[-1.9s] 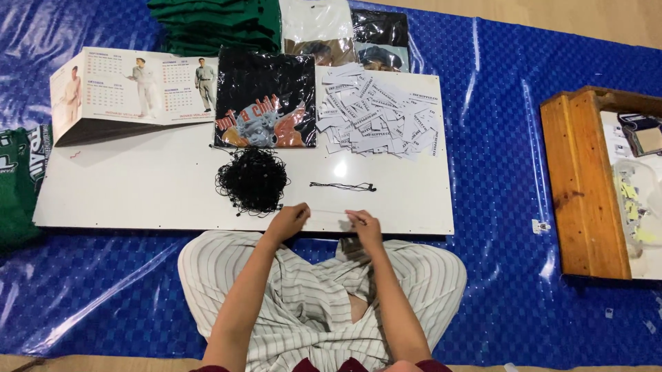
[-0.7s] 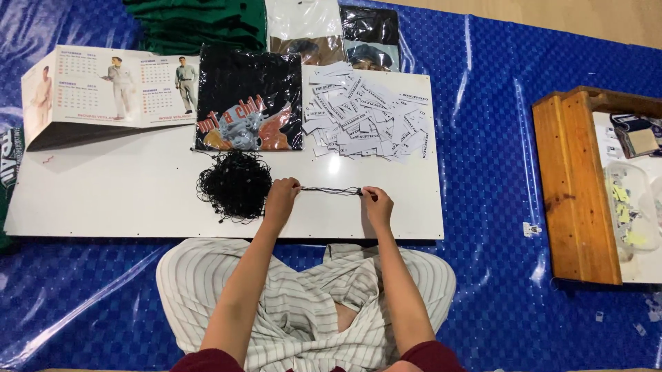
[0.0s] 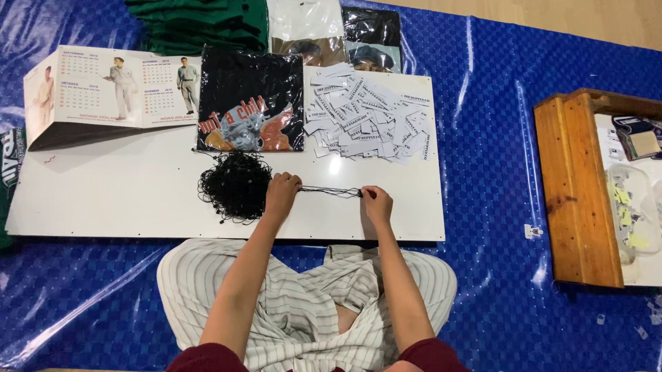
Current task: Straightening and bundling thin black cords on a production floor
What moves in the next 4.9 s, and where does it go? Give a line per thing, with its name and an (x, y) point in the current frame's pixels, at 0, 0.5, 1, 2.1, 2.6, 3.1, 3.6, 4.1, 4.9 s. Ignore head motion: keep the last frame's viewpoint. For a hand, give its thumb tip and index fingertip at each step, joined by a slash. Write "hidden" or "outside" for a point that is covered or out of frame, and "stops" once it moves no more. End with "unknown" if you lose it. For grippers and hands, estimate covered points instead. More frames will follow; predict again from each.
thin black cord: hidden hidden hidden (286, 220) (307, 214) (329, 209) (333, 199) (333, 196) hidden
left hand: (301, 185)/(299, 185) (284, 184)/(284, 180) (250, 186)/(243, 184) (312, 236)/(310, 234) (277, 212)/(273, 207) (296, 210)/(295, 208) (300, 198)/(298, 199) (299, 193)/(298, 194) (261, 199)/(254, 192)
right hand: (362, 191)/(363, 189) (368, 194)/(372, 187) (369, 203)/(373, 195) (316, 237)/(315, 235) (344, 220)/(342, 219) (365, 210)/(365, 210) (365, 205)/(366, 204) (365, 202)/(368, 201) (367, 207)/(373, 202)

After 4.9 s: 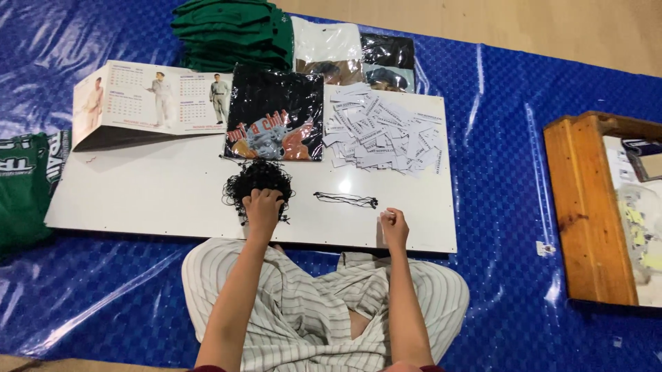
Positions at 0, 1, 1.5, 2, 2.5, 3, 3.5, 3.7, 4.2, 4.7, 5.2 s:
thin black cord: hidden hidden (294, 211) (302, 215) (304, 216) (317, 219) (327, 223) (325, 227) (323, 232) (326, 227) (341, 216)
left hand: (283, 202)/(277, 195) (230, 171)/(232, 171) (314, 222)/(316, 217) (314, 227)/(314, 225) (314, 224)/(313, 222) (306, 217)/(306, 215) (275, 193)/(269, 184) (324, 240)/(324, 213) (332, 242)/(334, 224) (333, 241)/(335, 239) (314, 218)/(314, 217)
right hand: (382, 215)/(388, 211) (387, 216)/(389, 210) (361, 221)/(362, 214) (314, 227)/(316, 224) (313, 226)/(314, 223) (334, 218)/(332, 217) (344, 224)/(345, 220) (331, 227)/(334, 225) (321, 234)/(322, 229) (324, 232)/(328, 236) (366, 217)/(368, 217)

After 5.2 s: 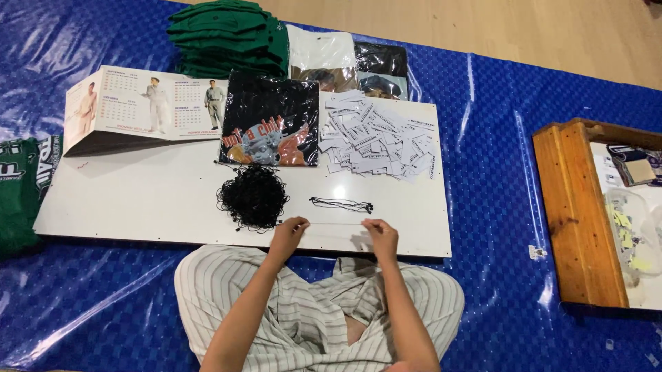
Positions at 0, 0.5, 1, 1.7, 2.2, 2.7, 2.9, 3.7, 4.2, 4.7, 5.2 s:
thin black cord: (336, 222) (341, 215) (341, 213) (343, 208) hidden hidden hidden hidden hidden hidden hidden
left hand: (309, 224)/(309, 223) (310, 214)/(313, 211) (310, 213)/(310, 211) (314, 204)/(312, 203) (319, 208)/(319, 197) (321, 204)/(320, 201) (320, 203)/(318, 202) (319, 204)/(315, 202) (317, 206)/(317, 200) (308, 220)/(308, 208) (262, 241)/(264, 227)
right hand: (361, 223)/(363, 222) (371, 216)/(373, 215) (372, 217)/(374, 214) (371, 213)/(374, 214) (366, 213)/(375, 203) (363, 210)/(364, 202) (364, 210)/(365, 204) (366, 209)/(366, 204) (366, 214)/(369, 203) (368, 217)/(374, 203) (365, 222)/(381, 206)

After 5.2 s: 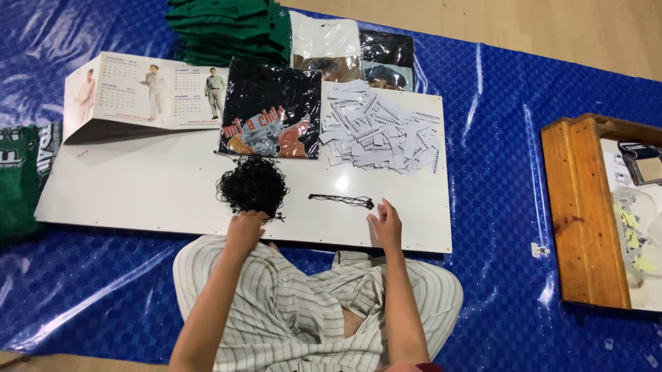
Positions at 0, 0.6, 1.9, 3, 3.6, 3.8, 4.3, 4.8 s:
thin black cord: hidden hidden hidden (300, 228) (337, 219) (341, 212) (344, 197) (343, 196)
left hand: (262, 231)/(265, 218) (277, 220)/(277, 214) (278, 212)/(278, 212) (321, 238)/(319, 236) (308, 218)/(305, 216) (311, 211)/(308, 209) (314, 192)/(314, 191) (309, 194)/(309, 192)
right hand: (366, 215)/(383, 199) (367, 217)/(380, 205) (369, 216)/(379, 205) (321, 238)/(322, 233) (370, 221)/(370, 219) (376, 215)/(377, 213) (377, 202)/(378, 200) (374, 202)/(375, 201)

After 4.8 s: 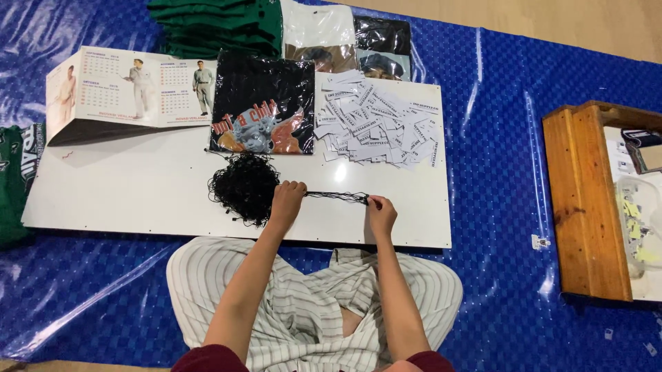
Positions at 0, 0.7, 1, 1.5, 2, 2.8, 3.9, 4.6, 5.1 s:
thin black cord: hidden hidden hidden hidden hidden hidden hidden (280, 208) (296, 222)
left hand: (302, 192)/(303, 190) (344, 187)/(344, 184) (325, 178)/(325, 175) (313, 187)/(313, 186) (308, 192)/(307, 190) (307, 192)/(307, 191) (264, 181)/(260, 178) (296, 214)/(294, 211) (317, 231)/(318, 229)
right hand: (369, 199)/(370, 198) (345, 194)/(344, 190) (365, 193)/(363, 189) (375, 195)/(374, 188) (371, 198)/(372, 197) (369, 197)/(370, 197) (370, 205)/(374, 197) (355, 210)/(358, 203) (318, 230)/(319, 228)

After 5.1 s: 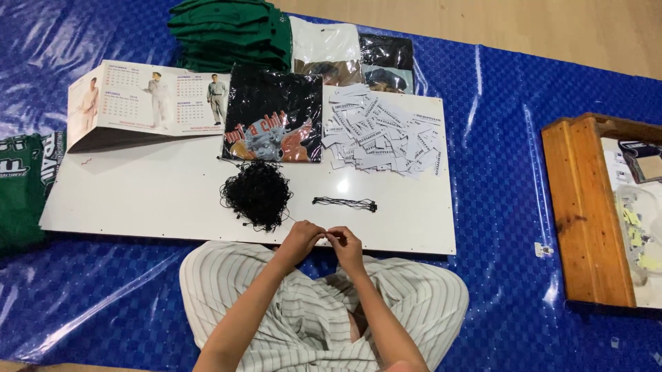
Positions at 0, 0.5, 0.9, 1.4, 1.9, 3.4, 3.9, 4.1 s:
thin black cord: (305, 225) (335, 219) (345, 213) (348, 200) (346, 199) hidden hidden hidden
left hand: (325, 234)/(326, 233) (309, 218)/(309, 216) (311, 213)/(312, 211) (318, 199)/(318, 196) (315, 194)/(314, 194) (320, 201)/(322, 189) (320, 199)/(318, 198) (319, 200)/(316, 200)
right hand: (327, 233)/(327, 231) (363, 222)/(368, 219) (382, 213)/(387, 211) (384, 205)/(389, 198) (379, 201)/(383, 193) (363, 210)/(369, 195) (368, 207)/(370, 201) (370, 206)/(370, 201)

